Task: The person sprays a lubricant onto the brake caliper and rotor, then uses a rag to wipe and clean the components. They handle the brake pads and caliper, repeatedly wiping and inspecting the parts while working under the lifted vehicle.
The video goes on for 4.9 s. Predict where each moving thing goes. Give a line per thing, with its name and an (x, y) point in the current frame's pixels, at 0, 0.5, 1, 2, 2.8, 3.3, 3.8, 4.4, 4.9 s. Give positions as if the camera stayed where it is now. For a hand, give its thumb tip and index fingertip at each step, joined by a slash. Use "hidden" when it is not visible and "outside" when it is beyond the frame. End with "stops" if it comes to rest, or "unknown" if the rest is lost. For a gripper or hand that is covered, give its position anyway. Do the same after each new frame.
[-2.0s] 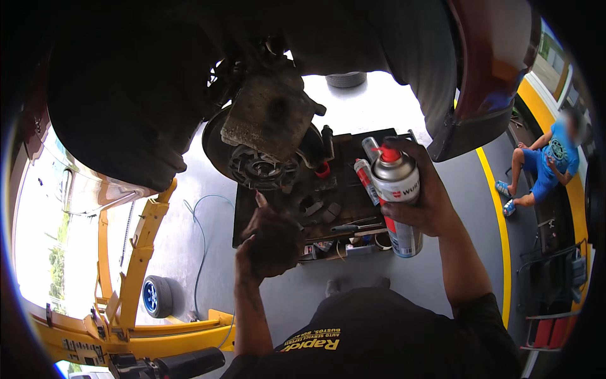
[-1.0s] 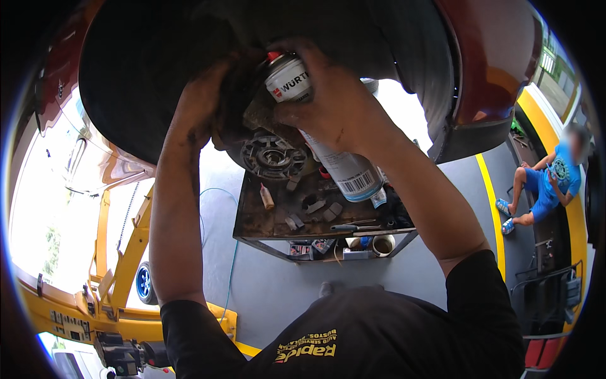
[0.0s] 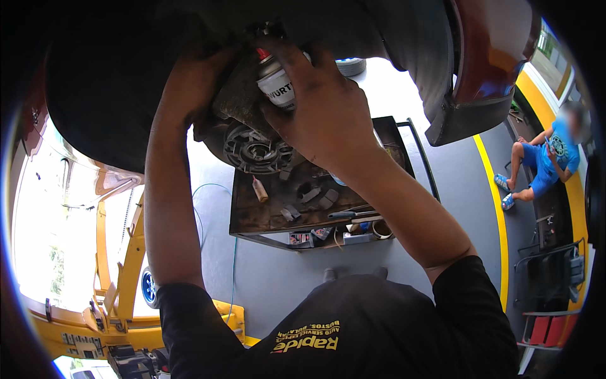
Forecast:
Würth spray can with red nozzle: (289, 99) (290, 100) (297, 115) (282, 109) (276, 109) (271, 109) (274, 110) (273, 108) (272, 105)
dirty dark rag: (208, 123) (196, 110) (210, 95) (219, 62) (199, 72) (206, 77) (218, 95) (215, 60) (215, 93)
grimy metal brake caliper: (241, 95) (242, 104) (242, 96) (240, 93) (235, 95) (232, 95) (227, 96) (224, 98) (223, 91)
left hand: (224, 58)/(217, 45) (212, 103)/(208, 90) (208, 66)/(221, 51) (232, 45)/(222, 42) (205, 66)/(199, 56) (209, 55)/(203, 54) (224, 51)/(222, 37) (218, 47)/(209, 43) (216, 50)/(204, 41)
right hand: (270, 105)/(271, 41) (274, 113)/(267, 51) (262, 118)/(253, 50) (270, 129)/(279, 62) (268, 125)/(278, 60) (263, 126)/(270, 59) (269, 129)/(263, 65) (265, 120)/(276, 51) (266, 120)/(266, 49)

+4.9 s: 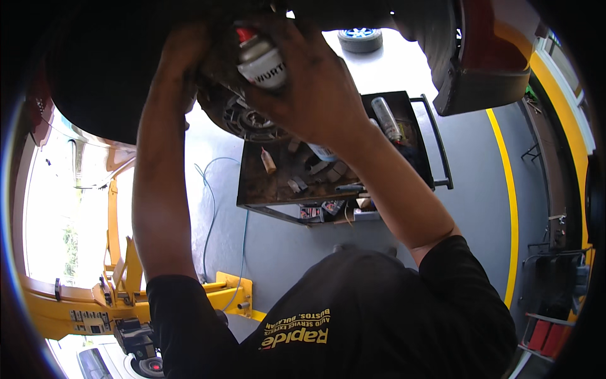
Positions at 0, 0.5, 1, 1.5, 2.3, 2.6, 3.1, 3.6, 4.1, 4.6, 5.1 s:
Würth spray can with red nozzle: (267, 71) (325, 124) (388, 169) (370, 145) (367, 152) stops
dirty dark rag: (206, 62) (182, 141) (270, 183) stops
grimy metal brake caliper: (223, 62) (237, 64) (253, 67) stops
small black rubber boot: hidden hidden hidden (318, 183) (309, 159) (293, 167) (271, 181) (259, 181) (266, 181) (259, 189) (262, 181)
left hand: (212, 23)/(201, 16) (187, 116)/(189, 104) (259, 188)/(254, 183) (320, 190)/(317, 180) (311, 169)/(305, 152) (290, 178)/(289, 160) (266, 188)/(268, 176) (259, 183)/(259, 176) (260, 185)/(265, 177) (258, 191)/(257, 188) (260, 184)/(260, 180)
right hand: (256, 83)/(250, 14) (276, 82)/(287, 11) (358, 158)/(386, 115) (358, 152)/(372, 119) (375, 155)/(367, 139) (413, 224)/(391, 218) (364, 266)/(348, 261) (279, 248)/(293, 229) (315, 206)/(311, 200) (271, 191)/(263, 180) (268, 187)/(267, 179)

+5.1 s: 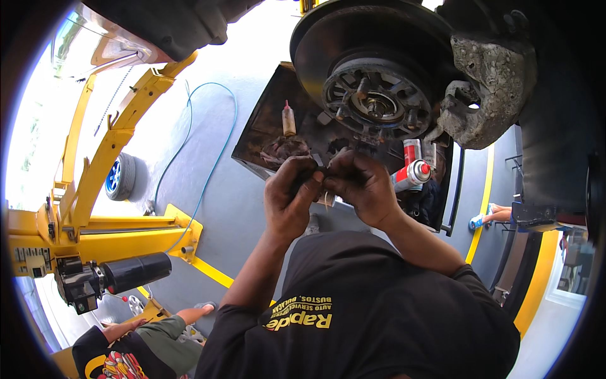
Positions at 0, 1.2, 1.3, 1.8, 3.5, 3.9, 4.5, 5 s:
grimy metal brake caliper: (488, 87) (488, 87) (488, 87) (488, 87) (488, 87) (488, 81) (463, 63) (436, 47)
small black rubber boot: (320, 171) (316, 169) (317, 168) (320, 167) (440, 7) (459, 3) hidden hidden
left hand: (318, 176)/(315, 168) (305, 172)/(308, 164) (306, 169)/(310, 159) (306, 164)/(317, 152) (428, 9)/outside (457, 1)/outside outside unknown
right hand: (326, 183)/(328, 173) (327, 184)/(329, 164) (328, 180)/(326, 161) (350, 174)/(349, 159) (537, 110)/(530, 87) (524, 97)/(518, 80) (486, 101)/(489, 78) (448, 111)/(485, 94)

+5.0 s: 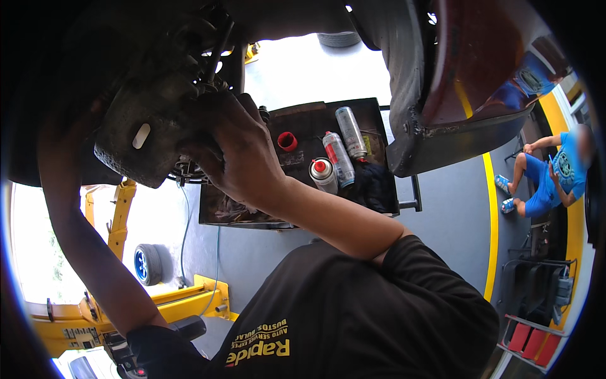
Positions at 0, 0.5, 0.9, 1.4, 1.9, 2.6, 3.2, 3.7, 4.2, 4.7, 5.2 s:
left hand: (88, 112)/(82, 95) (122, 236)/(118, 218) (261, 258)/(251, 240) (274, 215)/(269, 207) (261, 208)/(258, 203) (269, 204)/(269, 200) (248, 236)/(248, 231) (237, 231)/(239, 227) (270, 214)/(265, 209) (251, 204)/(242, 202) (255, 211)/(260, 202)
right hand: (188, 149)/(190, 112) (294, 158)/(290, 144) (350, 134)/(349, 124) (361, 153)/(365, 149) (361, 155)/(364, 155) (300, 197)/(296, 191) (283, 152)/(291, 146) (270, 188)/(273, 180) (324, 216)/(325, 211) (306, 228)/(308, 222) (278, 218)/(279, 194)

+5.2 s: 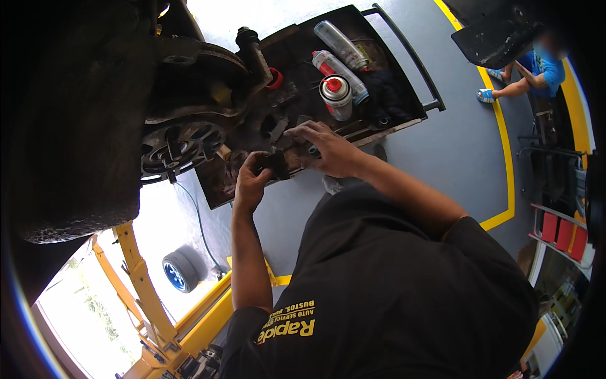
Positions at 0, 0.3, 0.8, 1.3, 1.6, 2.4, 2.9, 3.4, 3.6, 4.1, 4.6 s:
dark piece of sandpaper: (275, 166) (268, 176) (245, 189) (245, 204) (243, 221) (236, 214) (252, 196) (313, 141) (322, 137) (323, 155) (314, 179)
left hand: (268, 168)/(269, 156) (266, 167)/(267, 156) (245, 171)/(239, 160) (255, 186)/(247, 174) (253, 187)/(248, 179) (245, 169)/(246, 166) (250, 152)/(246, 151) (293, 142)/(285, 125) (300, 132)/(296, 120) (316, 148)/(314, 127) (310, 158)/(304, 150)
right hand: (300, 164)/(290, 136) (284, 184)/(265, 146) (274, 167)/(262, 152) (274, 171)/(266, 162) (274, 178)/(264, 170) (257, 170)/(250, 164) (275, 172)/(264, 165) (310, 128)/(312, 116) (329, 124)/(330, 115) (336, 136)/(323, 120) (324, 151)/(317, 139)

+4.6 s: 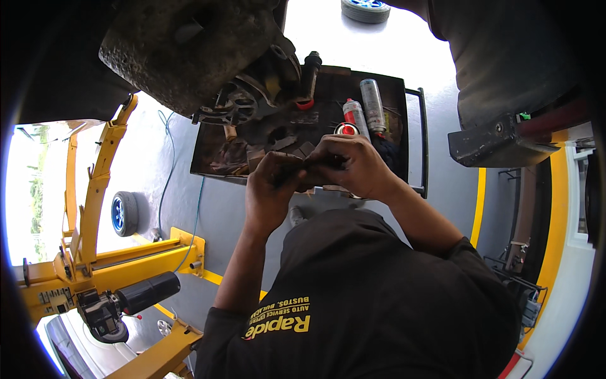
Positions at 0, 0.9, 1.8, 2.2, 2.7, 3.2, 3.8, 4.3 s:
dark piece of sandpaper: (308, 171) (310, 166) (306, 164) (303, 164) (307, 154) (309, 148) (323, 144) (299, 102)
left hand: (301, 172)/(300, 164) (296, 168)/(300, 159) (295, 162)/(295, 154) (298, 166)/(294, 161) (303, 159)/(298, 152) (303, 155)/(303, 145) (314, 149)/(309, 137) (294, 108)/(285, 106)
right hand: (315, 172)/(315, 160) (322, 171)/(326, 164) (312, 169)/(313, 160) (312, 165)/(305, 153) (316, 172)/(313, 160) (318, 157)/(315, 149) (334, 159)/(329, 138) (314, 106)/(307, 97)

